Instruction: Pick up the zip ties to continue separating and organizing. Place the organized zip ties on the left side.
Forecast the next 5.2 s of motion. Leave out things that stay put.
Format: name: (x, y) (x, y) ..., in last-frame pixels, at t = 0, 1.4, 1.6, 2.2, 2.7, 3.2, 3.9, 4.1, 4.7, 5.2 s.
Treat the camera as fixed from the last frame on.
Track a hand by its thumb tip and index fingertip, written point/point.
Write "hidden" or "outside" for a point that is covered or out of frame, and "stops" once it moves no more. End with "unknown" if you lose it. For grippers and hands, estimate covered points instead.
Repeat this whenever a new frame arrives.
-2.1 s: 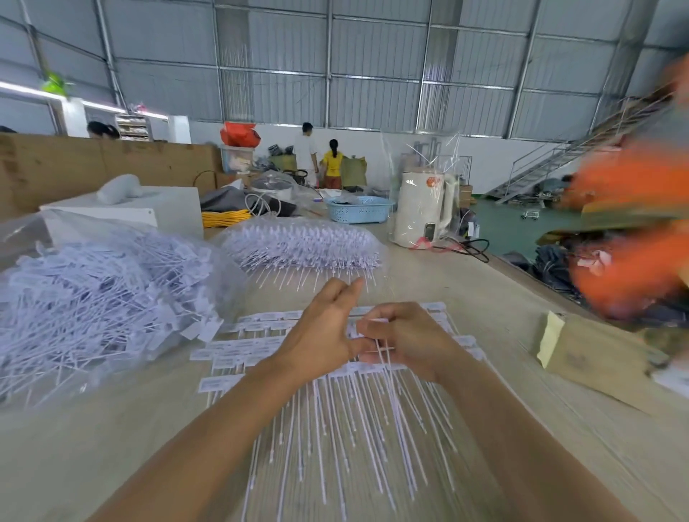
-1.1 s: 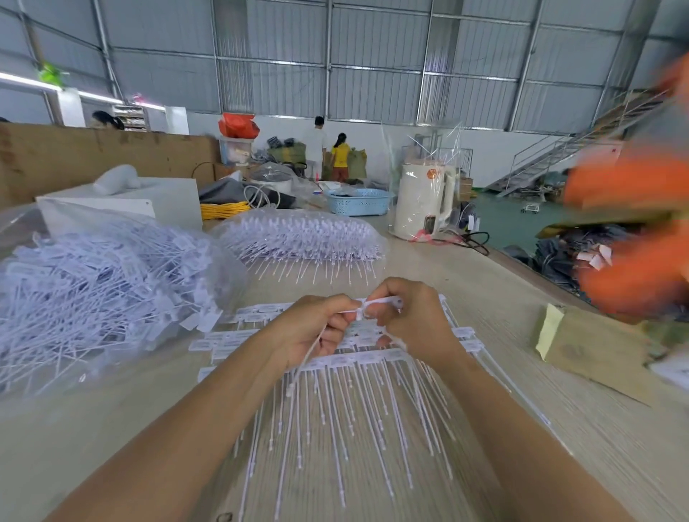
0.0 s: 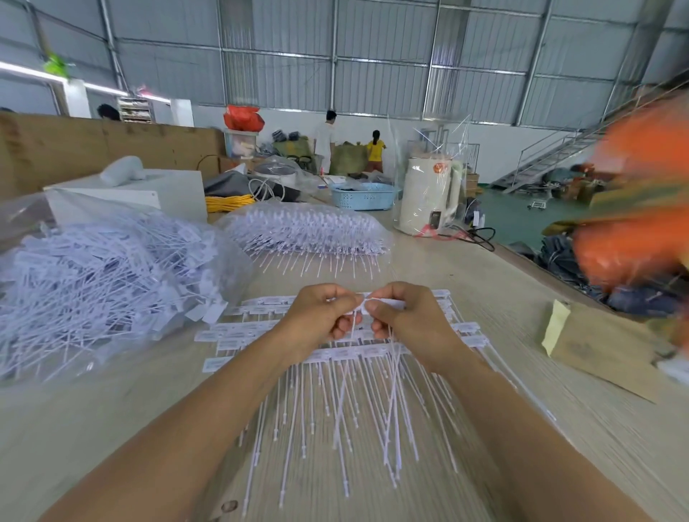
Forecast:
bunch of white zip ties: (371, 317) (391, 320) (406, 314) (397, 309) (382, 308) (96, 305) outside hidden hidden hidden
strip of white zip ties: (342, 353) (342, 353) (342, 353) (342, 353) (342, 353) (342, 353) (342, 353) (342, 353) (341, 331) (365, 322)
strip of white zip ties: (237, 344) (237, 344) (237, 344) (237, 344) (237, 344) (237, 344) (237, 344) (237, 344) (338, 313) (378, 297)
left hand: (360, 299)/(360, 304) (370, 287)/(345, 261) (422, 315)/(408, 310) (398, 312)/(415, 333) (366, 320)/(360, 350) (71, 324)/(85, 332) outside (32, 287)/(26, 274) (320, 341)/(326, 310) (356, 315)/(350, 296)
right hand: (367, 302)/(369, 305) (386, 281)/(386, 276) (404, 272)/(403, 264) (403, 277)/(395, 266) (392, 285)/(382, 277) (141, 289)/(142, 270) (131, 311)/(131, 288) (148, 298)/(144, 282) (424, 309)/(424, 319) (427, 308)/(434, 295)

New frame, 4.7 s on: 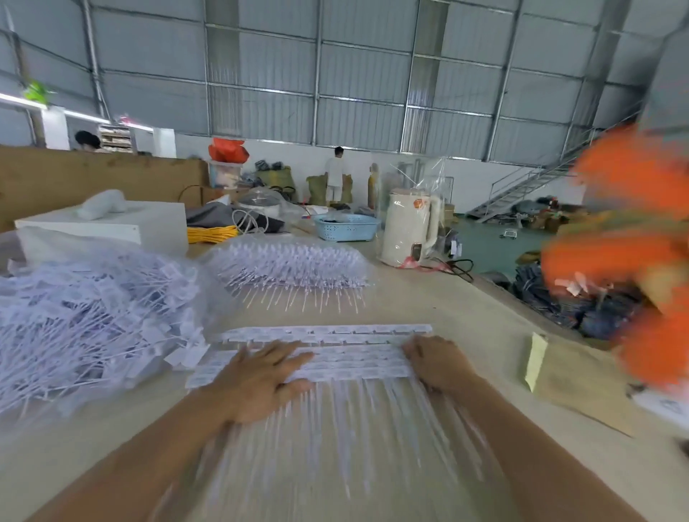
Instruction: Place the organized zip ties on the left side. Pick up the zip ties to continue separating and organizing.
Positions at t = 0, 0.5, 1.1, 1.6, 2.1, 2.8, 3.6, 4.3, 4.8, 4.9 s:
strip of white zip ties: (328, 373) (351, 362) (366, 363) (360, 348) (329, 358) (363, 369) (347, 362) stops
strip of white zip ties: (328, 361) (359, 347) (369, 347) (265, 372) stops
left hand: (307, 384)/(312, 349) (342, 354)/(336, 334) (360, 370)/(352, 352) (360, 356)/(342, 349) (401, 328)/(396, 347) (392, 335)/(388, 349) (382, 346)/(371, 358) (375, 340)/(370, 346) (364, 357)/(386, 347) (368, 361)/(383, 342)
right hand: (410, 345)/(410, 356) (412, 344)/(419, 330) (424, 335)/(421, 332) (424, 329)/(425, 318) (404, 326)/(401, 325) (405, 332)/(402, 337) (388, 332)/(392, 335) (384, 332)/(385, 335) (409, 315)/(410, 314) (404, 321)/(400, 319)

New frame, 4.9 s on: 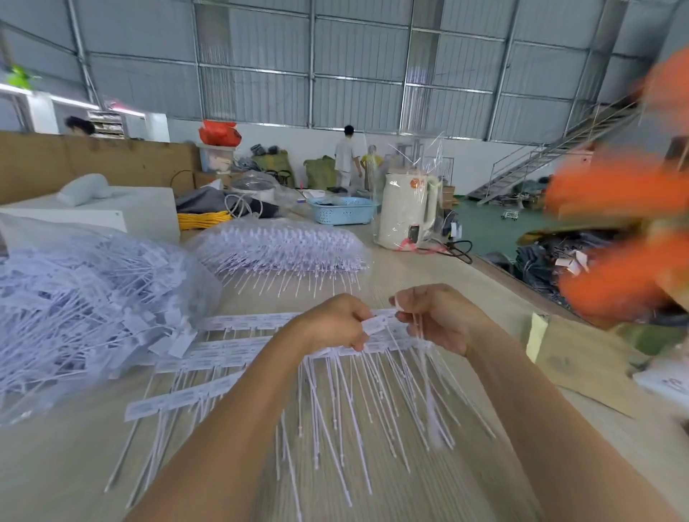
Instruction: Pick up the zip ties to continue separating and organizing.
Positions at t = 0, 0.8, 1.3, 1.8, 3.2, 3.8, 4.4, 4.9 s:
strip of white zip ties: (336, 349) (323, 352) (324, 345) (332, 348) (327, 346) (342, 339) (353, 339) (346, 337)
left hand: (361, 346)/(377, 326) (366, 317)/(352, 334) (356, 337)/(374, 338) (362, 349)/(363, 318) (337, 341)/(359, 348) (357, 333)/(353, 328) (356, 322)/(351, 339) (349, 330)/(344, 334)
right hand: (398, 304)/(394, 302) (370, 322)/(369, 323) (419, 296)/(412, 294) (367, 329)/(368, 333) (399, 305)/(393, 306) (373, 331)/(365, 319) (370, 319)/(370, 331) (373, 319)/(372, 323)

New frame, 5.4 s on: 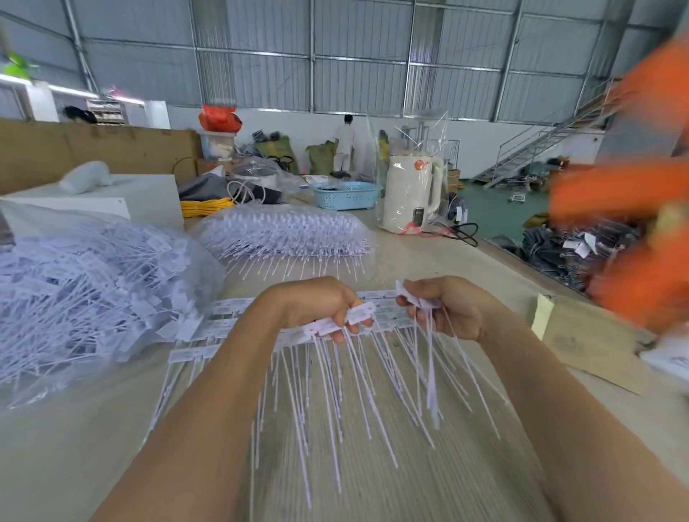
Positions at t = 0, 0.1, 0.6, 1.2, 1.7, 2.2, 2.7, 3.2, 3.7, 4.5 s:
strip of white zip ties: (350, 321) (355, 318) (360, 318) (359, 312) (345, 319) (363, 312) (370, 307) (372, 303) (343, 320) (359, 312)
left hand: (334, 322)/(362, 326) (337, 322)/(362, 324) (361, 318)/(359, 302) (357, 306)/(356, 319) (349, 313)/(346, 315) (339, 320)/(371, 318) (360, 308)/(361, 300) (359, 306)/(354, 316) (335, 319)/(360, 325) (357, 311)/(341, 324)
right hand: (400, 287)/(393, 295) (390, 293)/(383, 302) (369, 301)/(368, 299) (377, 304)/(378, 301) (394, 303)/(394, 298) (386, 303)/(381, 292) (377, 303)/(376, 291) (377, 310)/(392, 302) (400, 286)/(399, 284) (367, 316)/(366, 304)

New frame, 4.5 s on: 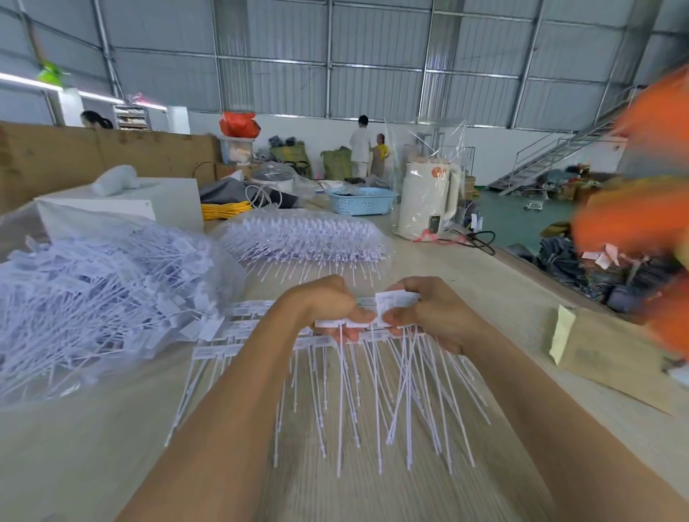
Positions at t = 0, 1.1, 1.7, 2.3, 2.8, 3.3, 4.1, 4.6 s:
strip of white zip ties: (377, 317) (393, 317) (397, 311) (439, 329) (409, 319) (402, 324) (404, 316) (382, 314)
left hand: (375, 317)/(359, 329) (349, 322)/(375, 330) (372, 298)/(374, 298) (347, 318)/(346, 323) (379, 289)/(386, 286) (374, 290)/(388, 288) (420, 328)/(403, 334) (408, 316)/(391, 331)
right hand: (385, 322)/(384, 310) (396, 314)/(393, 303) (382, 312)/(402, 315) (413, 301)/(426, 298) (388, 295)/(390, 293) (381, 296)/(379, 297) (422, 249)/(416, 261) (380, 270)/(388, 291)

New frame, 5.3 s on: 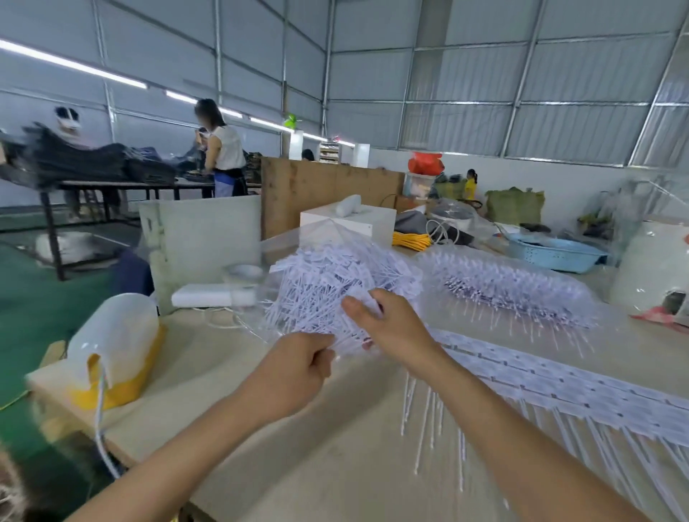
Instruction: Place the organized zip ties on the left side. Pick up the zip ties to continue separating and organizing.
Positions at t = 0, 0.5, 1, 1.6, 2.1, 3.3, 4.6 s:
strip of white zip ties: (347, 328) (308, 269) hidden hidden hidden hidden hidden
strip of white zip ties: (538, 397) (538, 397) (538, 397) (537, 397) (577, 416) (585, 418) (541, 404)
few loose white zip ties: hidden hidden hidden (435, 345) (435, 345) (433, 351) (299, 262)
left hand: (323, 351)/(325, 372) (320, 298)/(321, 291) (332, 302)/(325, 285) (542, 398)/(554, 391) (587, 424)/(572, 401) (484, 378)/(480, 381) (311, 274)/(312, 270)
right hand: (342, 296)/(374, 313) (380, 291)/(383, 284) (387, 298)/(396, 282) outside outside (511, 405)/(501, 386) (421, 376)/(413, 359)

